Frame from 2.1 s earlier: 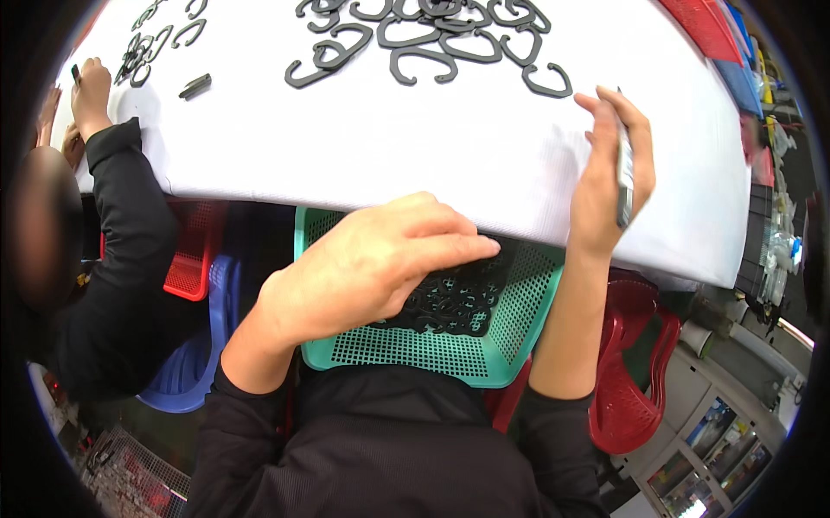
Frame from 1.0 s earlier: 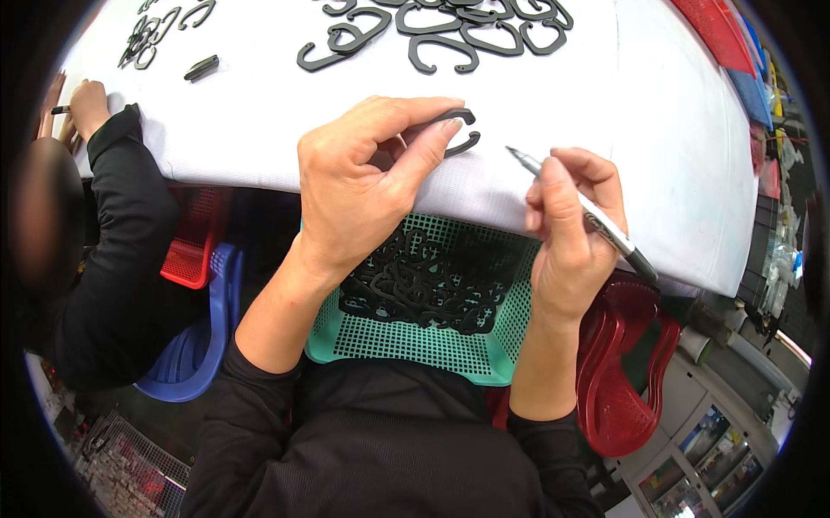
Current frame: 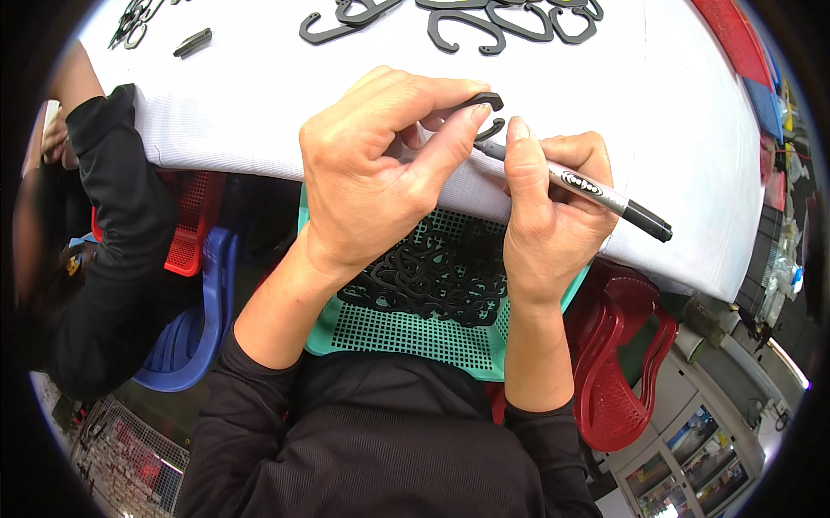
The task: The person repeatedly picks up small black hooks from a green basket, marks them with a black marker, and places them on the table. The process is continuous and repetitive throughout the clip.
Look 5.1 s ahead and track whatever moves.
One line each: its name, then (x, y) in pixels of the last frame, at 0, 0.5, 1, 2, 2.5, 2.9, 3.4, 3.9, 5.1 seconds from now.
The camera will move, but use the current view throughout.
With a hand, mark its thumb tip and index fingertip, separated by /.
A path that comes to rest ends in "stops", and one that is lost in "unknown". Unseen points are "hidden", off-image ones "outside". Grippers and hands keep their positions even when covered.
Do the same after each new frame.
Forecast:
black and silver marker: (575, 185) (620, 213) (570, 183) (611, 210) (620, 184) (627, 196) (570, 188) (562, 185) (564, 172)
black plastic hook: (475, 115) (461, 140) (444, 150) (466, 152) (525, 155) (474, 110) (466, 106) (470, 107) (442, 143)
left hand: (464, 113)/(476, 86) (433, 122)/(465, 93) (421, 129)/(463, 105) (445, 131)/(494, 98) (473, 137)/(516, 93) (447, 121)/(457, 88) (444, 115)/(449, 88) (446, 115)/(451, 87) (418, 127)/(454, 100)
right hand: (509, 128)/(529, 165) (595, 148)/(602, 187) (504, 130)/(529, 171) (546, 138)/(577, 127) (577, 138)/(583, 127) (631, 147)/(595, 111) (519, 129)/(534, 161) (502, 132)/(524, 160) (506, 124)/(523, 160)

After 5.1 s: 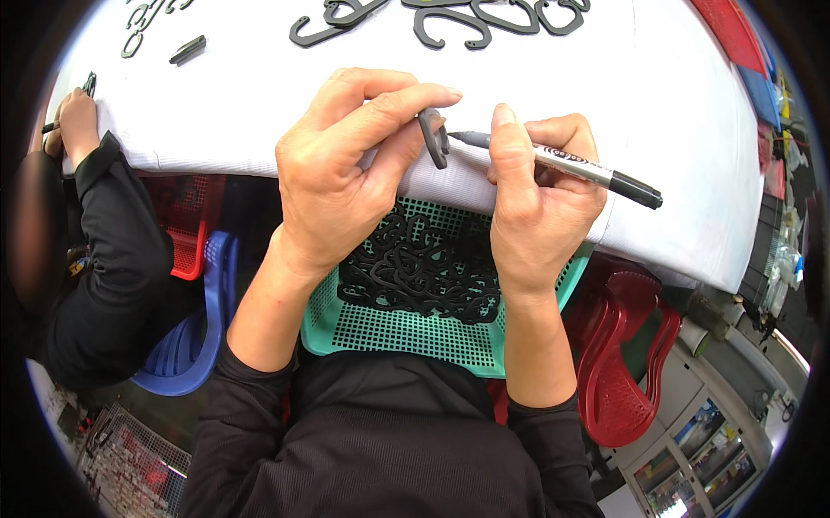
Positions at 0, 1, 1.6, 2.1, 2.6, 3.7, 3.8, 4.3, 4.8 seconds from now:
black and silver marker: (555, 161) (504, 58) (516, 85) (538, 114) (521, 136) (556, 149) (555, 149) (555, 146) (583, 182)
black plastic hook: (433, 137) hidden hidden (368, 260) stops
black plastic hook: (453, 27) (451, 24) (465, 60) (463, 82) (452, 102) (437, 111) (436, 112) (439, 110) (452, 95)
left hand: (408, 122)/(442, 93) (391, 172)/(459, 159) (447, 84)/(458, 35) (437, 80)/(460, 43) (429, 97)/(447, 66) (430, 104)/(434, 81) stops
right hand: (494, 115)/(514, 150) (483, 41)/(481, 7) (488, 72)/(502, 40) (478, 85)/(497, 38) (472, 109)/(481, 68) (494, 102)/(515, 137) (491, 101)/(513, 135) (492, 99)/(513, 130) (535, 120)/(554, 151)

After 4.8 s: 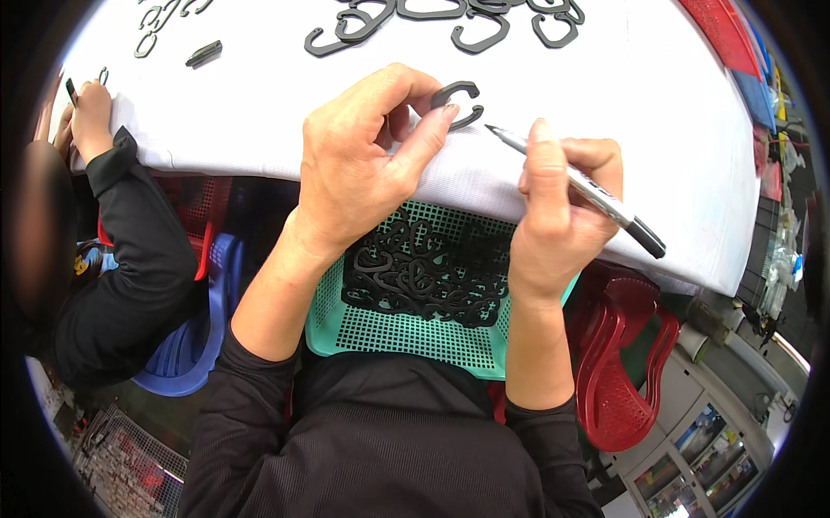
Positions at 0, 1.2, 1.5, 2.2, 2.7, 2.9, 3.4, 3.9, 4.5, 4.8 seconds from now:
black and silver marker: (577, 185) (551, 170) (572, 165) (568, 166) (543, 153) (539, 153) (545, 161) (573, 155) (547, 147) (542, 144)
black plastic hook: (456, 105) (462, 107) (479, 105) (460, 90) (462, 90) (463, 91) (465, 94) (451, 102) (425, 114) (426, 116)
left hand: (439, 111)/(438, 93) (439, 111)/(432, 104) (431, 111)/(468, 73) (433, 100)/(434, 74) (434, 101)/(433, 78) (434, 103)/(433, 80) (430, 102)/(431, 81) (421, 103)/(432, 78) (416, 106)/(430, 82) (407, 116)/(439, 84)
right hand: (533, 129)/(551, 157) (503, 114)/(507, 104) (508, 104)/(517, 100) (512, 111)/(529, 137) (483, 106)/(502, 132) (481, 106)/(500, 133) (491, 114)/(509, 141) (522, 106)/(536, 138) (486, 104)/(504, 133) (479, 104)/(497, 133)

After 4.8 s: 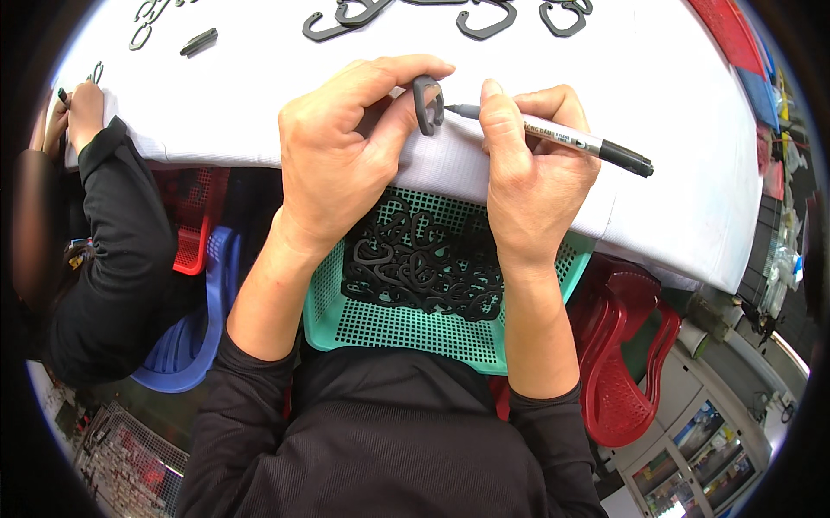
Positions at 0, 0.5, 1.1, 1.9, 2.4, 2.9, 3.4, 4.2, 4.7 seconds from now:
black and silver marker: (550, 132) (563, 139) (525, 35) (508, 37) (556, 146) (561, 140) (548, 138) (574, 168) (549, 152)
black plastic hook: (428, 104) (433, 108) (418, 178) (400, 270) stops
black plastic hook: (486, 19) (486, 19) (474, 15) (431, 19) (418, 93) (430, 124) (429, 125) (454, 91) (454, 89)
left hand: (408, 102)/(443, 68) (414, 103)/(435, 70) (423, 157)/(449, 121) (395, 80)/(390, 35) (401, 72)/(416, 40) (406, 106)/(451, 80) (402, 106)/(449, 77) (436, 90)/(462, 46) (438, 89)/(460, 44)
right hand: (484, 90)/(503, 120) (510, 85)/(524, 116) (478, 36)/outside (457, 26)/outside (489, 111)/(497, 70) (499, 97)/(519, 128) (484, 100)/(505, 134) (521, 114)/(541, 142) (494, 104)/(510, 131)

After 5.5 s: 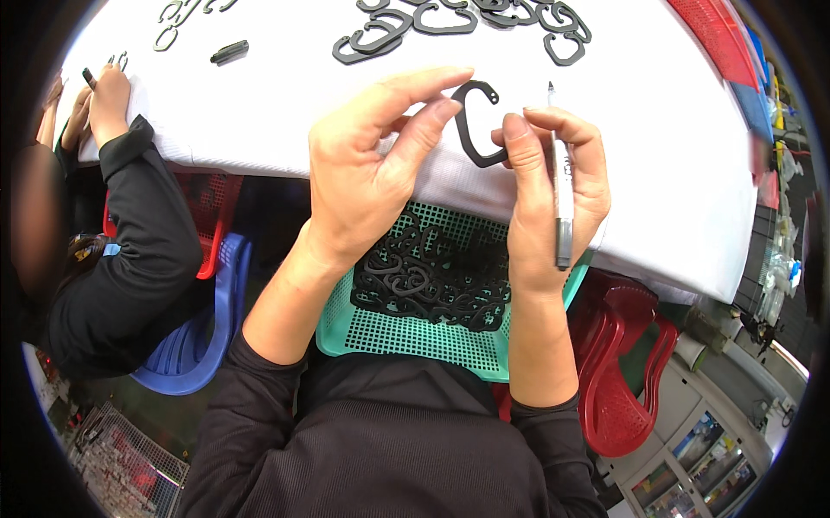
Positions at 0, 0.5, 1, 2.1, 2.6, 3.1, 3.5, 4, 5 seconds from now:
black and silver marker: (562, 175) (612, 171) (552, 166) (585, 188) (551, 157) (546, 158) (636, 118) (588, 67) (579, 119)
black plastic hook: (479, 123) (475, 105) (469, 103) (457, 113) (448, 122) (448, 125) (455, 226) hidden hidden
black plastic hook: (564, 48) (564, 48) (564, 48) (564, 48) (564, 48) (564, 48) (564, 48) (564, 51) (497, 147)
left hand: (448, 116)/(462, 70) (453, 120)/(461, 95) (450, 113)/(455, 91) (444, 107)/(457, 75) (438, 112)/(454, 81) (436, 114)/(453, 83) (447, 187)/(492, 181) (447, 169)/(484, 153) (472, 143)/(491, 102)
right hand: (510, 122)/(521, 116) (606, 122)/(578, 102) (503, 125)/(520, 147) (550, 135)/(561, 165) (499, 117)/(516, 142) (497, 120)/(514, 143) (600, 66)/(610, 59) (546, 63)/(578, 34) (507, 144)/(522, 71)

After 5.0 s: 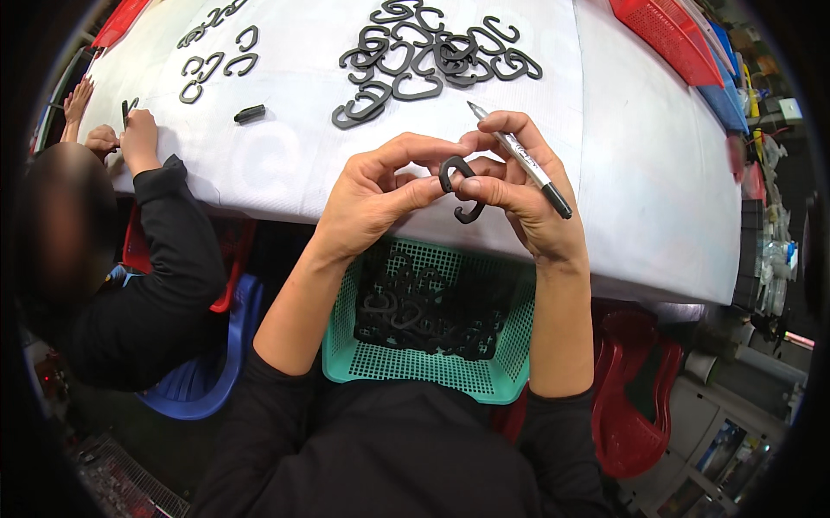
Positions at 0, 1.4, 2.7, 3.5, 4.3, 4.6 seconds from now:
black and silver marker: (521, 157) (504, 208) (503, 211) (527, 215) (552, 198) (519, 216)
black plastic hook: (462, 189) (436, 168) (420, 189) (428, 190) (439, 165) (439, 167)
left hand: (442, 187)/(456, 154) (426, 169)/(426, 157) (407, 178)/(422, 156) (416, 179)/(437, 156) (424, 170)/(435, 141) (430, 172)/(434, 142)
right hand: (465, 184)/(476, 126) (462, 180)/(476, 198) (459, 182)/(475, 203) (479, 175)/(489, 179) (525, 161)/(513, 152) (477, 185)/(492, 194)

